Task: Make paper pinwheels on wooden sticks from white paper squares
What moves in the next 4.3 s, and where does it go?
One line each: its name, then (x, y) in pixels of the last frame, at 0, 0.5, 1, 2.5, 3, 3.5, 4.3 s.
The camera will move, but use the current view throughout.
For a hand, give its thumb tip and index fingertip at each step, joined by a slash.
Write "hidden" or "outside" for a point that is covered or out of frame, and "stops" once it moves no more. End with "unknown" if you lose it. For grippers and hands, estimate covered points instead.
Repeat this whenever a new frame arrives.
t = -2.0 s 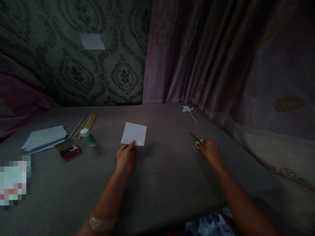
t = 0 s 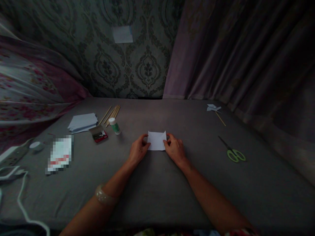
green and white glue stick: (115, 126) (115, 126) (115, 126) hidden (119, 124) (153, 135) (168, 128)
left hand: (150, 143)/(149, 136) (150, 145)/(152, 144) (154, 149)/(153, 146) unknown
right hand: (165, 141)/(165, 135) (164, 142)/(162, 141) (158, 148)/(159, 141) (163, 138)/(162, 133) (165, 137)/(161, 136) (154, 144)/(156, 136) (170, 128)/(171, 128)

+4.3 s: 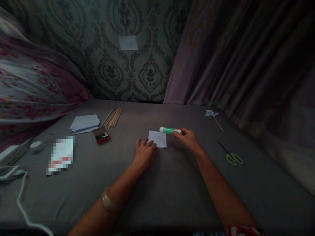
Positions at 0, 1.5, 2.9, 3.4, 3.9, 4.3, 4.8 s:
green and white glue stick: (171, 131) (158, 131) (160, 130) (162, 130) (159, 131) stops
right hand: (173, 131)/(173, 131) (155, 135)/(156, 134) (157, 134)/(158, 132) (159, 133)/(161, 132) (157, 135)/(157, 133) (157, 137)/(157, 135) (157, 138)/(157, 136)

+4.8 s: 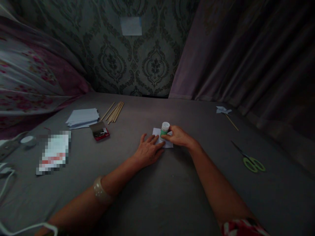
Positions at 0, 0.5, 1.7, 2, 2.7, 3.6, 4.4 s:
green and white glue stick: (165, 130) (165, 130) (165, 129) (165, 130) (166, 131) (179, 125) (165, 130)
right hand: (162, 136)/(162, 133) (160, 135)/(164, 133) (161, 134)/(165, 133) (163, 136)/(164, 135) (163, 135)/(164, 134) (173, 124)/(176, 127) (163, 135)/(163, 133)

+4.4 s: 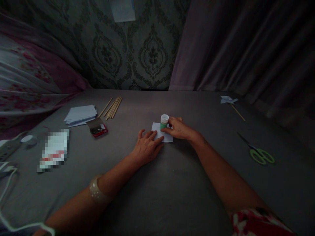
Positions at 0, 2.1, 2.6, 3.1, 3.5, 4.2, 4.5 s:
green and white glue stick: (164, 123) hidden hidden hidden (111, 123) stops
right hand: (162, 129)/(163, 127) (166, 143)/(166, 142) (167, 142)/(165, 143) (167, 142)/(166, 143) (168, 141)/(165, 142) (172, 141)/(168, 141) (164, 143)/(164, 144)

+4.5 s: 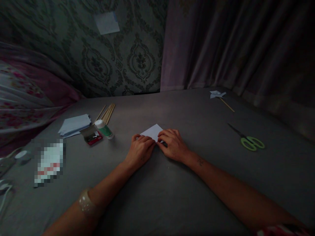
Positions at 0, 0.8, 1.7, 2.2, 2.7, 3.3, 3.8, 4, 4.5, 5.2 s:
left hand: (155, 144)/(156, 144) (153, 144)/(154, 144) (154, 144)/(158, 141) (154, 144)/(158, 142) (153, 144)/(157, 142) (152, 145)/(157, 143) (154, 146)/(156, 146) (156, 146)/(156, 147) (157, 149)/(156, 147) (143, 142)/(148, 141)
right hand: (158, 143)/(158, 143) (158, 138)/(160, 141) (158, 139)/(160, 141) (158, 139)/(160, 141) (158, 139)/(160, 140) (158, 140)/(154, 138) (162, 138)/(154, 140) (162, 138)/(154, 140) (163, 137)/(155, 138) (167, 134)/(161, 133)

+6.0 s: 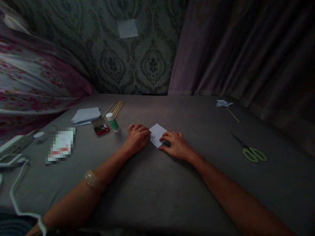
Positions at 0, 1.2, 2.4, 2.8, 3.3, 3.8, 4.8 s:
left hand: (149, 136)/(152, 135) (153, 143)/(154, 145) (154, 143)/(154, 145) (155, 143)/(155, 145) (156, 143)/(158, 141) stops
right hand: (159, 148)/(159, 142) (158, 144)/(159, 143) (160, 141)/(160, 143) (160, 138)/(161, 140) stops

